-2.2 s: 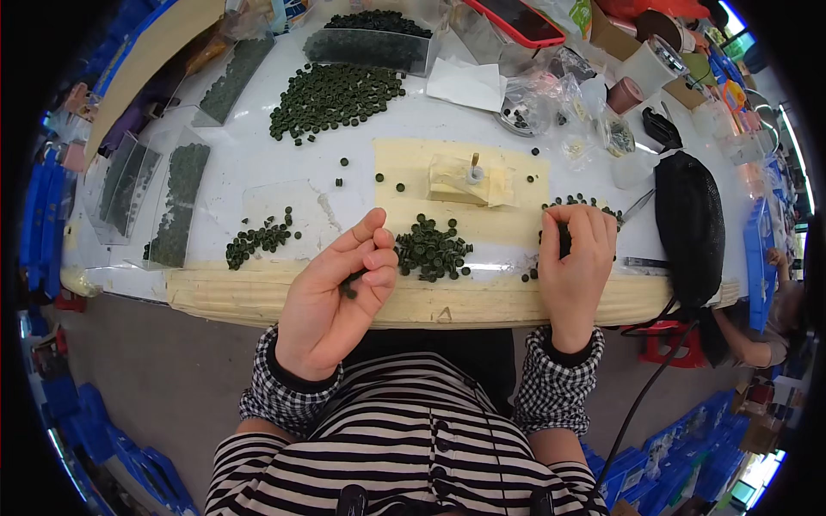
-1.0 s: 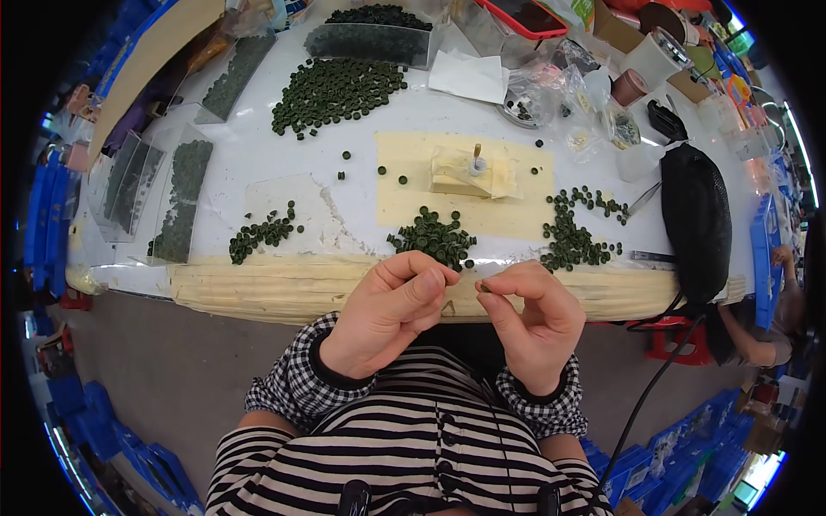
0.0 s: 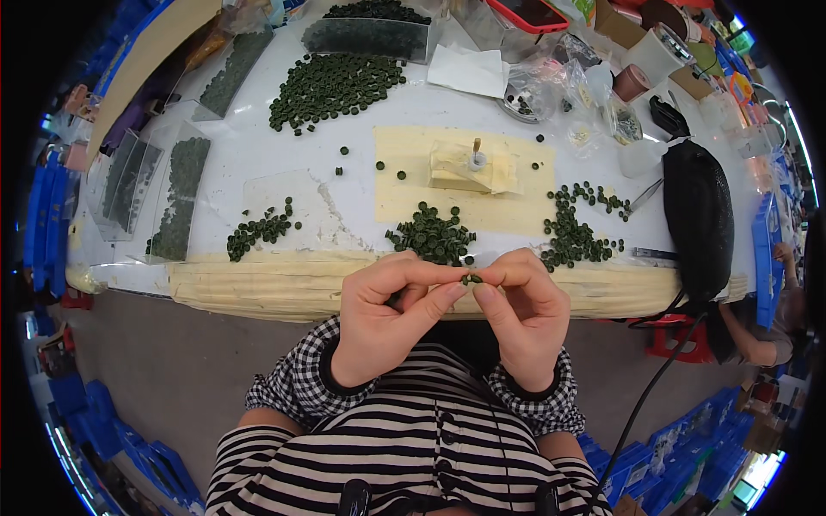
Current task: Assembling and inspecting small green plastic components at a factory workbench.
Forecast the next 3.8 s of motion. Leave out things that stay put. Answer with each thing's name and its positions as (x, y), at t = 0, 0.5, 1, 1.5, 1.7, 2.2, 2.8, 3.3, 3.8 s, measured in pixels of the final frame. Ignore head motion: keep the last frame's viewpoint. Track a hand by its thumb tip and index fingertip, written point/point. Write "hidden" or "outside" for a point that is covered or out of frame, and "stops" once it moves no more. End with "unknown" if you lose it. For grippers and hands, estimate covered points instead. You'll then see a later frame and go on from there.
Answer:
handful of green plastic parts: (394, 299) (397, 297) hidden hidden hidden hidden hidden hidden (331, 252)
left hand: (455, 291)/(462, 268) (457, 290)/(461, 267) (454, 284)/(460, 265) (452, 285)/(461, 264) (454, 284)/(463, 265) (461, 287)/(471, 268) (458, 293)/(466, 275) (401, 248)/(406, 230) (335, 203)/(365, 182)
right hand: (475, 292)/(477, 277) (473, 292)/(478, 273) (471, 301)/(469, 277) (472, 298)/(476, 271) (470, 300)/(471, 276) (474, 298)/(477, 277) (471, 305)/(473, 285) (544, 250)/(551, 235) (549, 233)/(556, 230)

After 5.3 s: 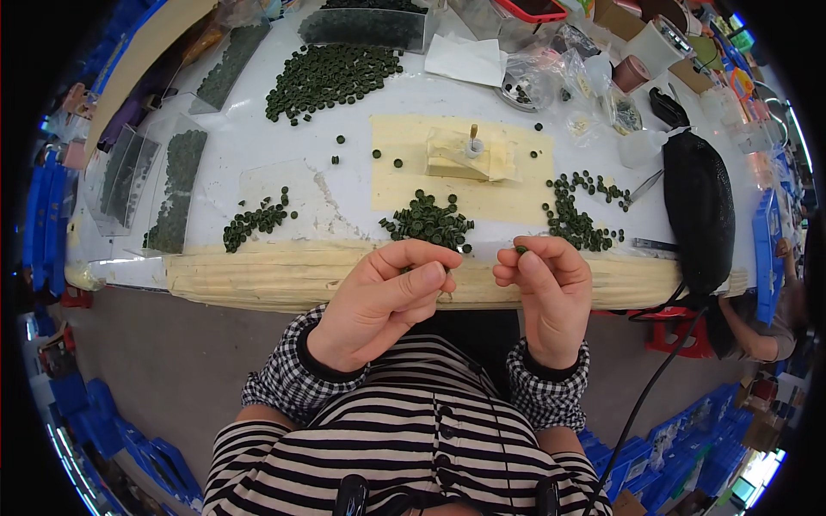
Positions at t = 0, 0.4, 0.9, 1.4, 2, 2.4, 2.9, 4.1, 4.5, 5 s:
handful of green plastic parts: (407, 270) (411, 272) (418, 276) (410, 277) (404, 285) (404, 291) (407, 287) hidden hidden hidden
small green plastic cap: (521, 249) (496, 273) (479, 270) (472, 266) (472, 267) (471, 275) (466, 273) (464, 264) stops
small green plastic disc: (447, 268) (451, 264) (461, 269) (464, 265) (466, 267) (465, 275) (464, 273) (461, 264) stops
left hand: (425, 261)/(455, 254) (434, 263)/(460, 248) (450, 272)/(468, 264) (449, 268)/(467, 258) (458, 279)/(462, 257) (457, 287)/(461, 263) (456, 281)/(462, 264) (449, 273)/(464, 249) stops
right hand: (525, 261)/(519, 240) (495, 285)/(501, 266) (477, 279)/(488, 272) (470, 278)/(481, 268) (471, 277)/(484, 267) (469, 285)/(482, 279) (464, 284)/(474, 278) (466, 293)/(466, 263) (473, 290)/(475, 259) (469, 292)/(468, 262)

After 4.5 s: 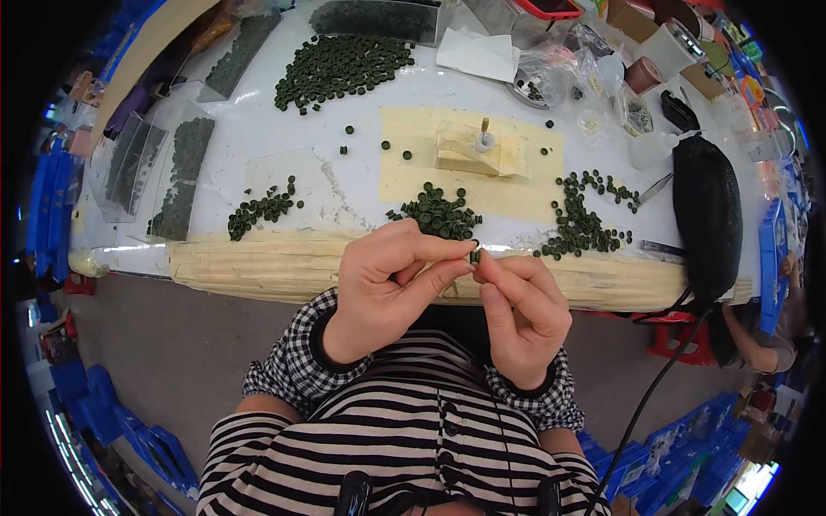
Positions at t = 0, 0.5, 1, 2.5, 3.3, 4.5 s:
right hand: (479, 286)/(482, 255) (475, 288)/(475, 257) (477, 285)/(479, 259) (468, 291)/(469, 267) stops

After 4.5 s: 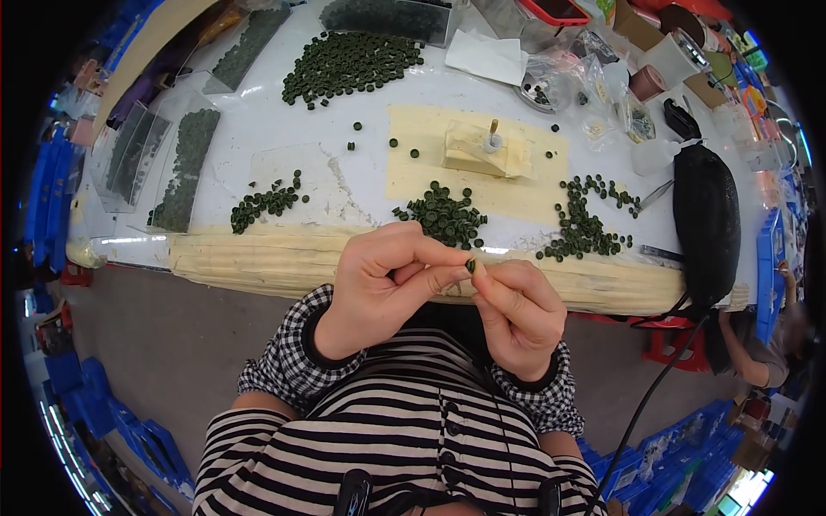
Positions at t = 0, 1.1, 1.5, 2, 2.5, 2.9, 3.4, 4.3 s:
handful of green plastic parts: hidden (370, 246) (384, 250) (403, 257) (422, 263) (421, 266) (419, 270) hidden
small green plastic cap: hidden hidden hidden (497, 253) (502, 262) (493, 263) (480, 265) (480, 264)
small green plastic disc: hidden hidden hidden (461, 257) (468, 260) (471, 263) stops
left hand: (456, 272)/(462, 257) (385, 204)/(420, 186) (419, 225)/(456, 218) (443, 243)/(474, 249) (451, 259)/(475, 246) (456, 266)/(474, 245) (463, 266)/(475, 254) (463, 276)/(474, 248)
right hand: (472, 290)/(473, 266) (544, 228)/(550, 221) (519, 251)/(526, 239) (501, 270)/(507, 252) (500, 275)/(502, 257) (492, 275)/(497, 258) (479, 275)/(491, 263) (477, 284)/(486, 264)

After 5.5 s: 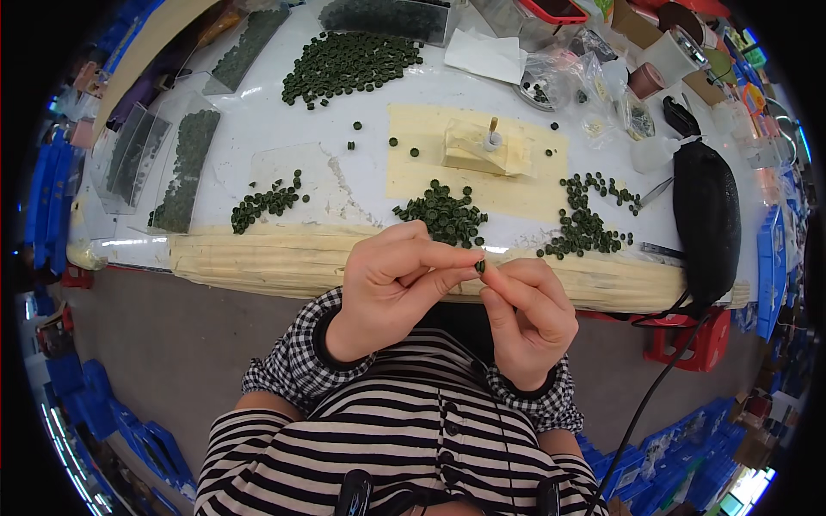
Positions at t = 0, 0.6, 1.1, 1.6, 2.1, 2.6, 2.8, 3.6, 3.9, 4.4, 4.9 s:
handful of green plastic parts: hidden hidden hidden hidden hidden (343, 241) (353, 250) hidden hidden (409, 269) (409, 267)
small green plastic cap: (481, 266) (480, 267) (480, 265) (474, 259) (374, 193) stops
small green plastic disc: (478, 266) (477, 267) (477, 265) (470, 259) (372, 193) stops
small green plastic cap: hidden hidden hidden hidden hidden hidden hidden (531, 236) (507, 264) (497, 267) (489, 267)
small green plastic disc: hidden hidden hidden hidden hidden hidden hidden (447, 248) (455, 251) (451, 267) (461, 260)
left hand: (465, 273)/(476, 252) (461, 274)/(477, 253) (464, 274)/(476, 250) (452, 264)/(463, 243) (399, 212)/(404, 191) (350, 190)/(375, 166) (361, 205)/(402, 190) (429, 239)/(462, 236) (438, 247)/(469, 237) (448, 276)/(450, 258) (447, 265)/(463, 245)
right hand: (479, 290)/(487, 266) (481, 291)/(483, 268) (479, 288)/(484, 263) (480, 281)/(485, 255) (558, 177)/(559, 157) (569, 184)/(568, 176) (561, 207)/(566, 201) (533, 251)/(538, 242) (502, 274)/(514, 262) (495, 279)/(497, 263) (486, 280)/(496, 269)

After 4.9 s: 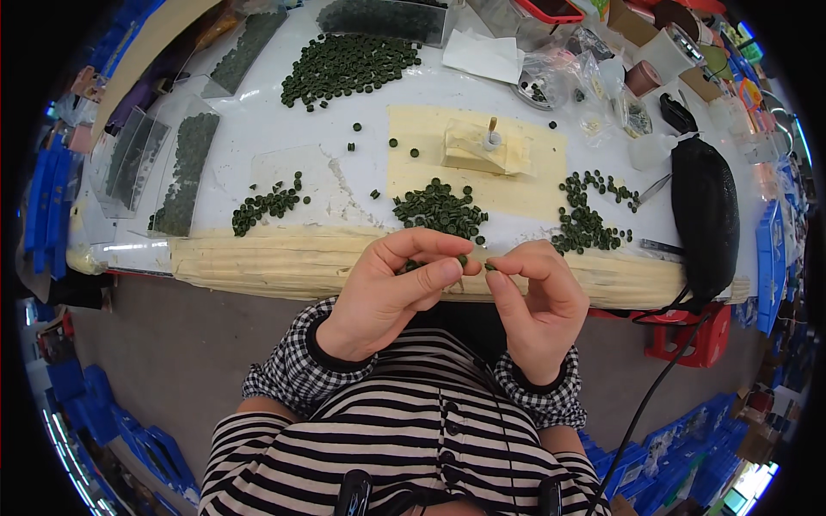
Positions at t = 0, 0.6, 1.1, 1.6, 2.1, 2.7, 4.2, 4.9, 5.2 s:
handful of green plastic parts: (410, 267) (414, 270) (405, 266) hidden hidden hidden hidden (340, 214) (343, 241)
small green plastic cap: (490, 266) (477, 266) (470, 255) (472, 259) (480, 261) (472, 263) (469, 263) hidden hidden
left hand: (449, 264)/(464, 244) (457, 269)/(465, 256) (461, 267)/(465, 244) (455, 270)/(467, 244) (462, 275)/(474, 248) (458, 276)/(467, 253) (452, 272)/(460, 252) (368, 203)/(380, 183) (350, 190)/(373, 167)
right hand: (487, 278)/(497, 267) (476, 277)/(487, 264) (473, 278)/(478, 257) (476, 283)/(478, 260) (482, 284)/(485, 261) (476, 286)/(477, 266) (474, 287)/(476, 263) (557, 221)/(564, 215) (561, 220)/(568, 216)

